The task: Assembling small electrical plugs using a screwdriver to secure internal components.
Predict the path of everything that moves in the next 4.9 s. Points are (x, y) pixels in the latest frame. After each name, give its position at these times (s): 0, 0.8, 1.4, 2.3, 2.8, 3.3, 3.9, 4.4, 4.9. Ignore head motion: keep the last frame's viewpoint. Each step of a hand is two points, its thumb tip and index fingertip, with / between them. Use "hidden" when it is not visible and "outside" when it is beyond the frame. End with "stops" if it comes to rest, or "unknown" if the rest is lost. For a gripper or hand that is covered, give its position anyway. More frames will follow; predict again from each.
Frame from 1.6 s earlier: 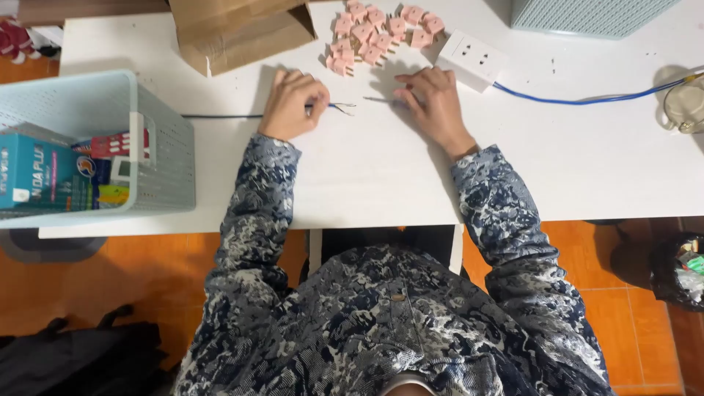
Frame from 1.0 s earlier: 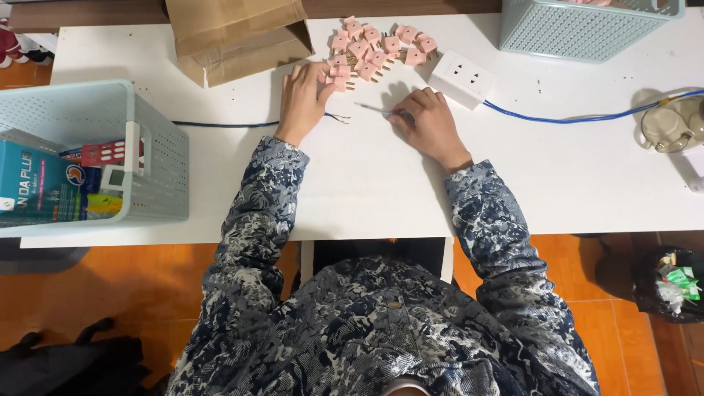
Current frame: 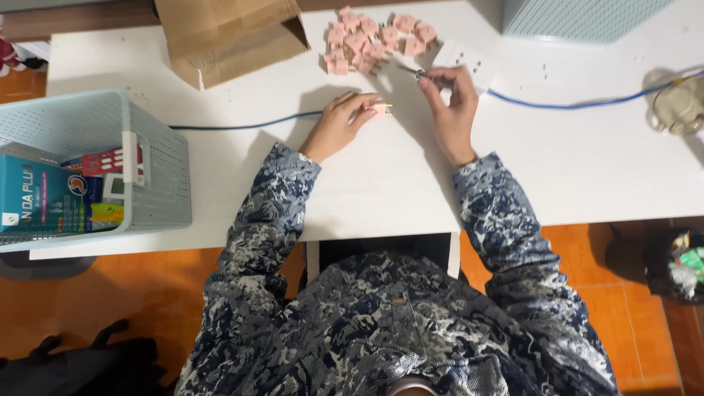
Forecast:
small clear-handled screwdriver: (418, 74) (422, 88) (412, 99) (401, 106) (389, 103) (390, 104) stops
pink two-pin plug body: (378, 109) (385, 129) (385, 130) (386, 126) (385, 125) (379, 127) (382, 130) stops
left hand: (373, 113)/(379, 97) (380, 131)/(380, 127) (386, 139)/(384, 128) stops
right hand: (423, 79)/(429, 75) (420, 90)/(433, 59) (410, 104)/(422, 66) (388, 115)/(400, 94) (379, 112)/(377, 84) (379, 107)/(378, 89) (380, 117)/(377, 95) (383, 112)/(378, 96) (391, 110)/(381, 92)

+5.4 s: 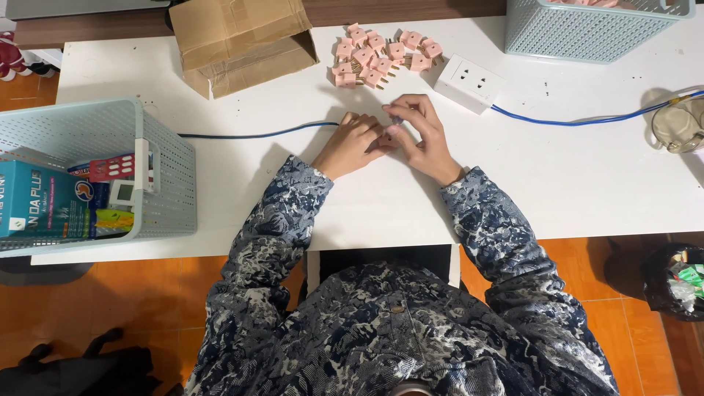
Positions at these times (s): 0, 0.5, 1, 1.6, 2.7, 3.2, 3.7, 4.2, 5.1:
small clear-handled screwdriver: (396, 121) (395, 118) (401, 117) (401, 116) (402, 108) (401, 113) (406, 114) (440, 95) (416, 149)
pink two-pin plug body: (388, 140) (389, 138) (391, 138) (391, 137) (392, 137) (391, 137) (392, 137) (389, 137) (368, 113)
left hand: (392, 149)/(384, 135) (390, 150)/(385, 135) (391, 150)/(383, 136) (389, 150)/(385, 134) (390, 149)/(387, 135) (390, 149)/(386, 137) (389, 147)/(388, 132) (385, 129)/(393, 118) (356, 102)/(365, 94)
right hand: (391, 123)/(386, 105) (391, 120)/(389, 100) (403, 116)/(394, 93) (400, 118)/(394, 96) (402, 112)/(402, 82) (395, 115)/(398, 90) (406, 114)/(411, 83) (443, 101)/(435, 76) (396, 148)/(388, 144)

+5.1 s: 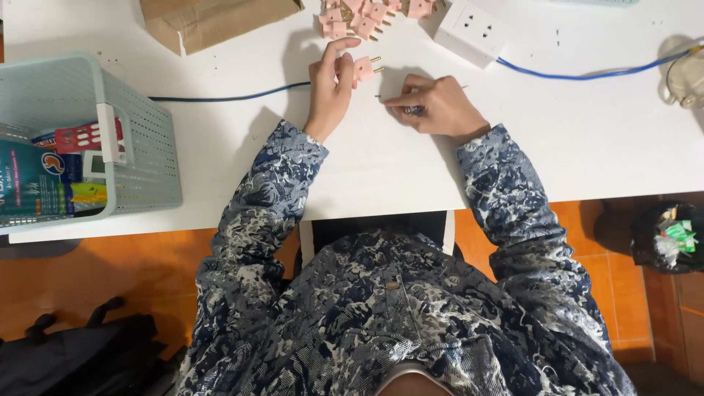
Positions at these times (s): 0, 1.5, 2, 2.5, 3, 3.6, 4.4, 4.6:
small clear-handled screwdriver: (416, 110) (403, 100) (396, 96) (411, 91) (410, 95) (405, 103) (433, 79) (432, 80)
pink two-pin plug body: (363, 69) (351, 59) (350, 58) (375, 84) (380, 90) (380, 106) stops
pink plug cover: hidden hidden hidden (374, 83) (380, 89) (380, 105) (403, 75) (404, 73)
left hand: (348, 57)/(359, 47) (333, 48)/(344, 40) (331, 50)/(344, 45) (362, 69)/(373, 63) (381, 98)/(382, 70) (377, 117)/(382, 82) (371, 121)/(377, 65) (373, 118)/(376, 73)
right hand: (393, 109)/(384, 105) (382, 96)/(375, 88) (376, 88)/(373, 82) (377, 99)/(384, 73) (382, 103)/(387, 80) (384, 119)/(383, 97) (406, 85)/(407, 74) (408, 81)/(411, 73)

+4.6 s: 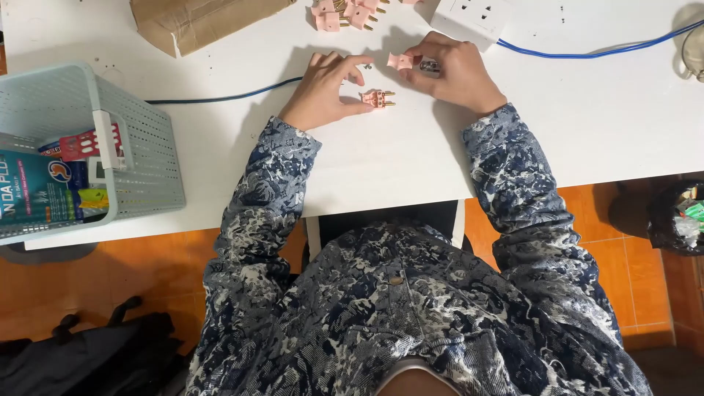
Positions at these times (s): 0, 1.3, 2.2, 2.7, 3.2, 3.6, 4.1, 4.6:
small clear-handled screwdriver: (430, 67) (422, 47) (428, 31) (413, 51) (411, 57) stops
left hand: (371, 109)/(372, 63) (377, 96)/(376, 79) (354, 69)/(349, 58) (359, 79)/(354, 50) (382, 121)/(379, 97) (382, 114)/(379, 95) (384, 110)/(381, 95) (384, 107)/(380, 98)
right hand: (405, 69)/(409, 61) (418, 54)/(410, 28) (424, 36)/(424, 25) (396, 70)/(404, 42) (394, 72)/(403, 52) stops

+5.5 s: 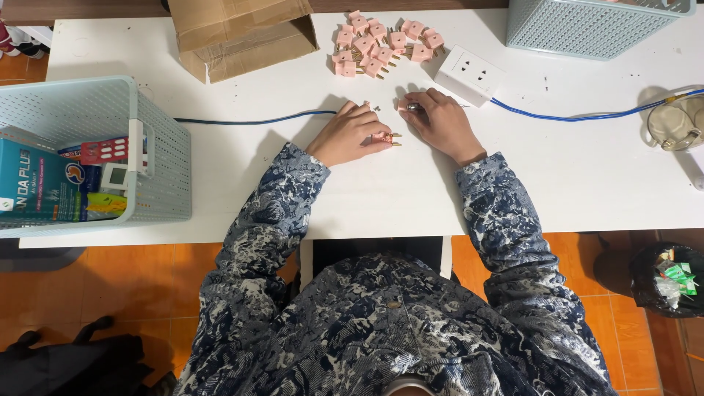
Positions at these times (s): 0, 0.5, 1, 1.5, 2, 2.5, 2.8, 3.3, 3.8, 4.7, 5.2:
small clear-handled screwdriver: (415, 107) (414, 108) (424, 92) (428, 90) (402, 126) stops
left hand: (389, 146)/(388, 133) (390, 146)/(387, 134) (385, 150)/(385, 133) (382, 146)/(382, 119) stops
right hand: (403, 114)/(409, 98) (403, 114)/(408, 97) (424, 100)/(418, 77) (423, 96)/(418, 80) (384, 132)/(395, 123) stops

